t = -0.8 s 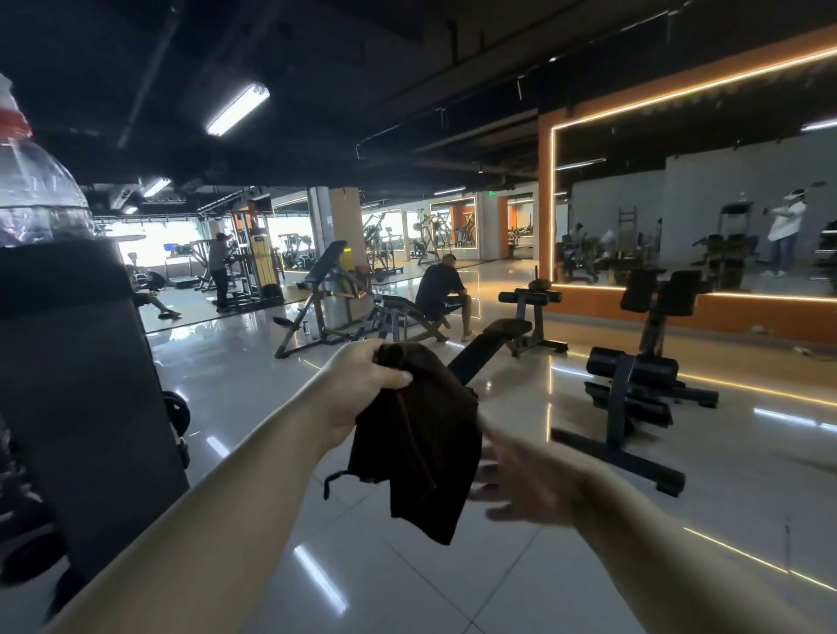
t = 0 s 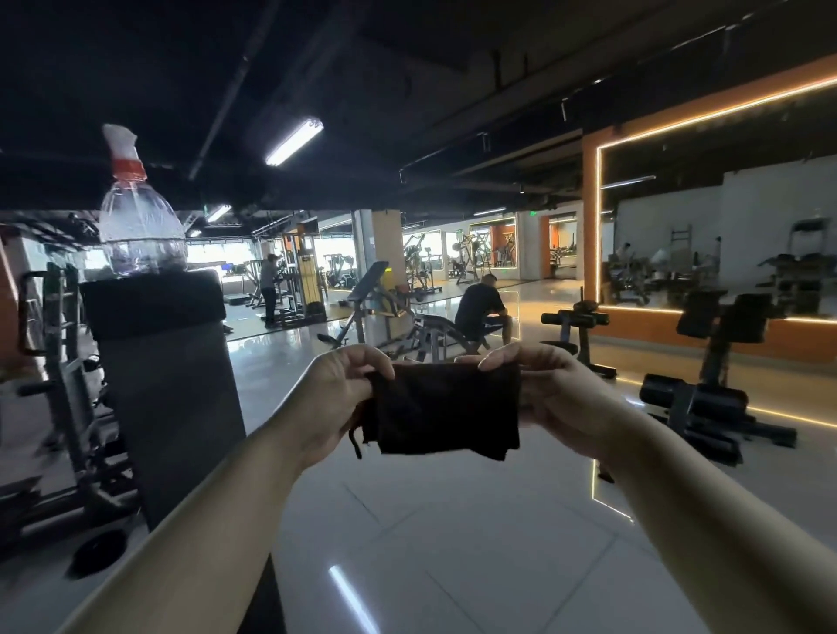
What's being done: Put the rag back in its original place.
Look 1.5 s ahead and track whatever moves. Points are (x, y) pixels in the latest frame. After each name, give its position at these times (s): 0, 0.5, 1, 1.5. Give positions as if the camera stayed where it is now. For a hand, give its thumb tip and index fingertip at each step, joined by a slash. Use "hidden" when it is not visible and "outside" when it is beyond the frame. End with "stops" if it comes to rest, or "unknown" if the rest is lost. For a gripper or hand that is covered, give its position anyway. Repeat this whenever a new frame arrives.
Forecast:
dark brown rag: (441, 409) (339, 235) (149, 254) (177, 273)
left hand: (379, 394)/(396, 383) (247, 180)/(281, 185) (78, 235)/(104, 222) (109, 260)/(114, 264)
right hand: (493, 377)/(488, 377) (401, 180)/(377, 202) (196, 222)/(191, 210) (202, 241)/(205, 265)

